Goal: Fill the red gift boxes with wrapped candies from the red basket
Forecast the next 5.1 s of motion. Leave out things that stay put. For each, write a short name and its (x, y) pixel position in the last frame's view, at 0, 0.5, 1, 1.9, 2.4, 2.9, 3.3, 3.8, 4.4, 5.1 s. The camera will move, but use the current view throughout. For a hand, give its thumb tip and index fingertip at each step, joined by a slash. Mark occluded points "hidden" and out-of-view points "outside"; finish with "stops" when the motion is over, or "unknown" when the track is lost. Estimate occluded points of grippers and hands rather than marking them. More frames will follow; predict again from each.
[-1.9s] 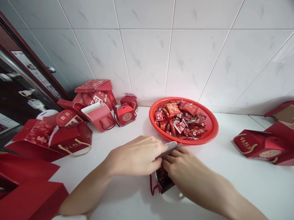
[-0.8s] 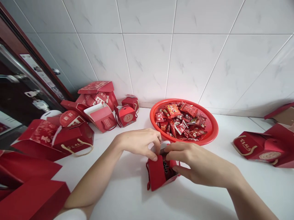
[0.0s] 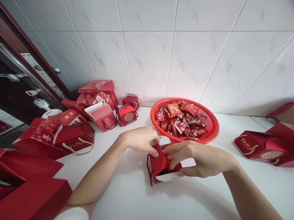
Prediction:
small red gift box with cord handles: (164, 165) (164, 164) (165, 165) (164, 171) (167, 170) (169, 174) (173, 174) (176, 174) (176, 171) (177, 168)
left hand: (158, 157)/(151, 153) (158, 160)/(157, 156) (158, 165)/(167, 153) (159, 169)/(157, 157) (169, 195)/(160, 166) (166, 191)/(173, 157) (169, 180)/(178, 151) (176, 177)/(182, 151) (176, 175)/(181, 151) (174, 179)/(180, 153)
right hand: (179, 173)/(171, 176) (175, 170)/(177, 169) (176, 174)/(179, 171) (178, 166)/(180, 165) (177, 167)/(178, 162) (176, 171)/(169, 146) (179, 174)/(177, 150) (180, 173)/(181, 152) (187, 169)/(183, 147) (187, 169)/(184, 148)

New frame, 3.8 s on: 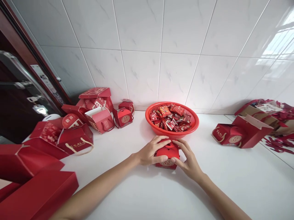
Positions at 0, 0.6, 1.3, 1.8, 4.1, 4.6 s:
small red gift box with cord handles: (167, 155) (168, 151) (168, 145) (171, 142) (221, 133) (225, 133)
left hand: (168, 159)/(172, 142) (168, 159)/(171, 142) (166, 159)/(170, 143) (169, 160)/(170, 144) (113, 106)/(114, 105) (119, 111)/(115, 107)
right hand: (171, 156)/(171, 141) (176, 153)/(173, 138) (176, 153)/(173, 139) (174, 159)/(175, 142) (212, 132)/(214, 130) (200, 137)/(199, 134)

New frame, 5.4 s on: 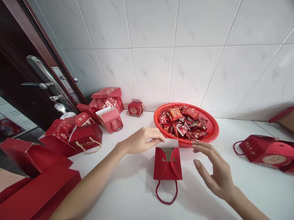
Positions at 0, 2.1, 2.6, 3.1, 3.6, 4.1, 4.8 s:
small red gift box with cord handles: (168, 163) (171, 163) (172, 162) (172, 162) (176, 169) (176, 164) (173, 163)
plain flat red box: (44, 193) hidden hidden (137, 125) (136, 123) stops
right hand: (200, 156)/(196, 148) (171, 164)/(169, 154) (172, 164)/(169, 154) (173, 162)/(171, 153) (182, 158)/(179, 153) (194, 155)/(189, 152) (195, 174)/(189, 181)

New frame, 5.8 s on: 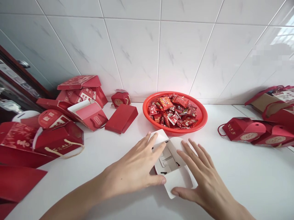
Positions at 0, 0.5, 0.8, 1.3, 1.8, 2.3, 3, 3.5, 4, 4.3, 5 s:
small red gift box with cord handles: (169, 162) (167, 159) (167, 162) (161, 156) stops
red and gold candy packet: (166, 103) (166, 103) (166, 103) (166, 103) (166, 102) (165, 99) (183, 103) (189, 102) (188, 102) (187, 102) (184, 103)
left hand: (166, 181)/(166, 146) (165, 171)/(167, 139) (161, 160)/(164, 139) (162, 137)/(163, 138) (162, 99)/(160, 101) (168, 100)/(164, 97) (157, 102)/(160, 100) (151, 103)/(159, 101) (156, 109)/(162, 107) (158, 118)/(163, 117) (166, 98)/(161, 98)
right hand: (172, 189)/(178, 151) (167, 177)/(177, 145) (169, 189)/(176, 145) (179, 118)/(172, 115) (178, 122)/(176, 124) (174, 114)/(174, 113) (192, 96)/(191, 102) (197, 94)/(195, 99) (195, 95)/(194, 99) (194, 95)/(193, 99) (191, 96)/(192, 100)

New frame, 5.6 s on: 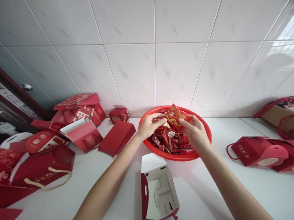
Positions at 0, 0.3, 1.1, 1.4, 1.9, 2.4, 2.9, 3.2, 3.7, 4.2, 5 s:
red and gold candy packet: (177, 117) (178, 116) (187, 114) (188, 114) (190, 114) (187, 114) (185, 112) (188, 110) (182, 116) (182, 116) (166, 111)
red and white candy packet: hidden hidden (164, 130) (166, 126) (169, 124) (164, 129) (163, 125) (163, 129) (167, 130) (169, 131) (160, 126)
small red and cream candy: (164, 124) (168, 124) (178, 122) (178, 122) (179, 121) (176, 122) (169, 117) (172, 122) hidden hidden hidden
left hand: (169, 119)/(167, 118) (167, 118)/(168, 115) (160, 126)/(163, 127) (164, 123)/(162, 122) (166, 126)/(164, 124) (166, 127)/(166, 121) (165, 116)/(163, 114) (167, 120)/(167, 117) (172, 120)/(171, 117) (173, 120)/(173, 121) (163, 115)/(161, 117)
right hand: (179, 117)/(180, 116) (182, 117)/(184, 115) (189, 114)/(192, 112) (190, 113)/(192, 112) (191, 113)/(195, 113) (189, 114)/(191, 113) (189, 113)/(192, 112) (191, 112)/(189, 111) (186, 114)/(182, 114) (184, 115)/(182, 115) (185, 142)/(182, 142)

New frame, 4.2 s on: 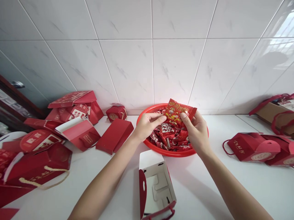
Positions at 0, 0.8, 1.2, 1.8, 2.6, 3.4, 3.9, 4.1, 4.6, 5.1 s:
red and gold candy packet: (179, 113) (164, 109) (163, 108) (165, 110) stops
red and white candy packet: (166, 128) (158, 123) stops
small dark red candy: hidden hidden hidden hidden hidden hidden hidden hidden (170, 141) (169, 130)
left hand: (170, 117)/(170, 118) (161, 113)/(159, 114) stops
right hand: (181, 112)/(180, 112) (183, 139)/(180, 140) (172, 131)/(170, 125) (178, 136)/(178, 139) (178, 129)/(177, 129) (178, 150)/(175, 147) (176, 150)/(174, 148) (179, 148)/(175, 148) (169, 148)/(175, 146) (173, 134)/(177, 136)

